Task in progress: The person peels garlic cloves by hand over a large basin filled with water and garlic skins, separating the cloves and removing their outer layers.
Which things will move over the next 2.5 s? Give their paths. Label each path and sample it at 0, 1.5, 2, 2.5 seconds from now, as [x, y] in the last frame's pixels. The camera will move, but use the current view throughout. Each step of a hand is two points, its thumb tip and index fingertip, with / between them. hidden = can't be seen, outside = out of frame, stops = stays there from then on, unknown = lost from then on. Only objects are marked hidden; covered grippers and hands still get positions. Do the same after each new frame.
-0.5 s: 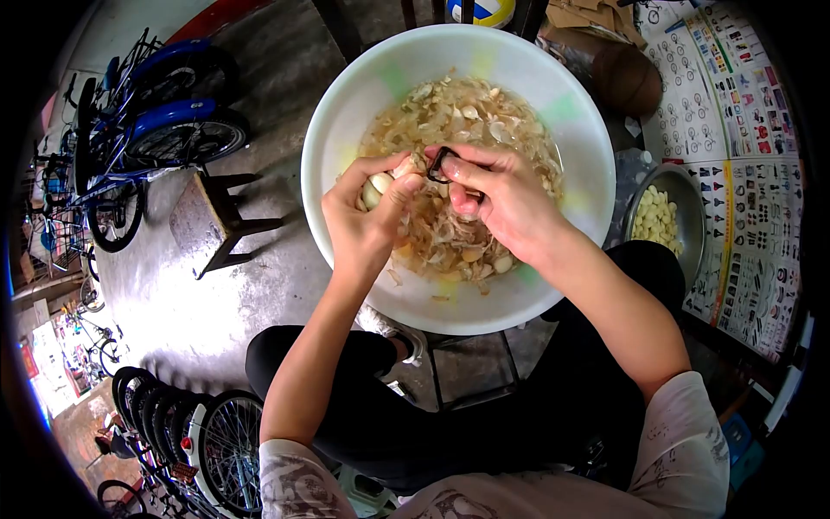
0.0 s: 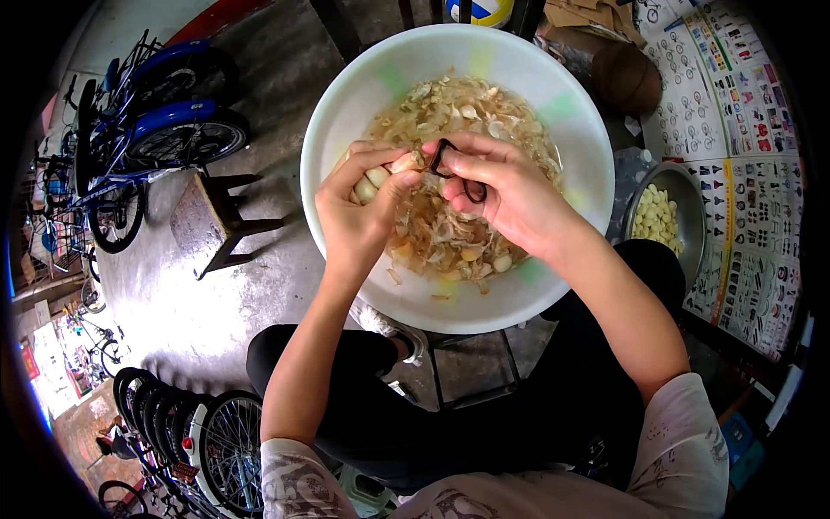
small black peeler: [442, 158] [437, 161] [443, 174] [437, 182]
partly peeled garlic clove: [407, 162] [411, 169] [415, 180] [410, 187]
left hand: [412, 175]/[403, 155] [417, 178]/[410, 164] [416, 191]/[412, 169] [410, 196]/[406, 176]
right hand: [448, 154]/[426, 151] [441, 155]/[427, 154] [447, 167]/[429, 166] [440, 178]/[424, 177]

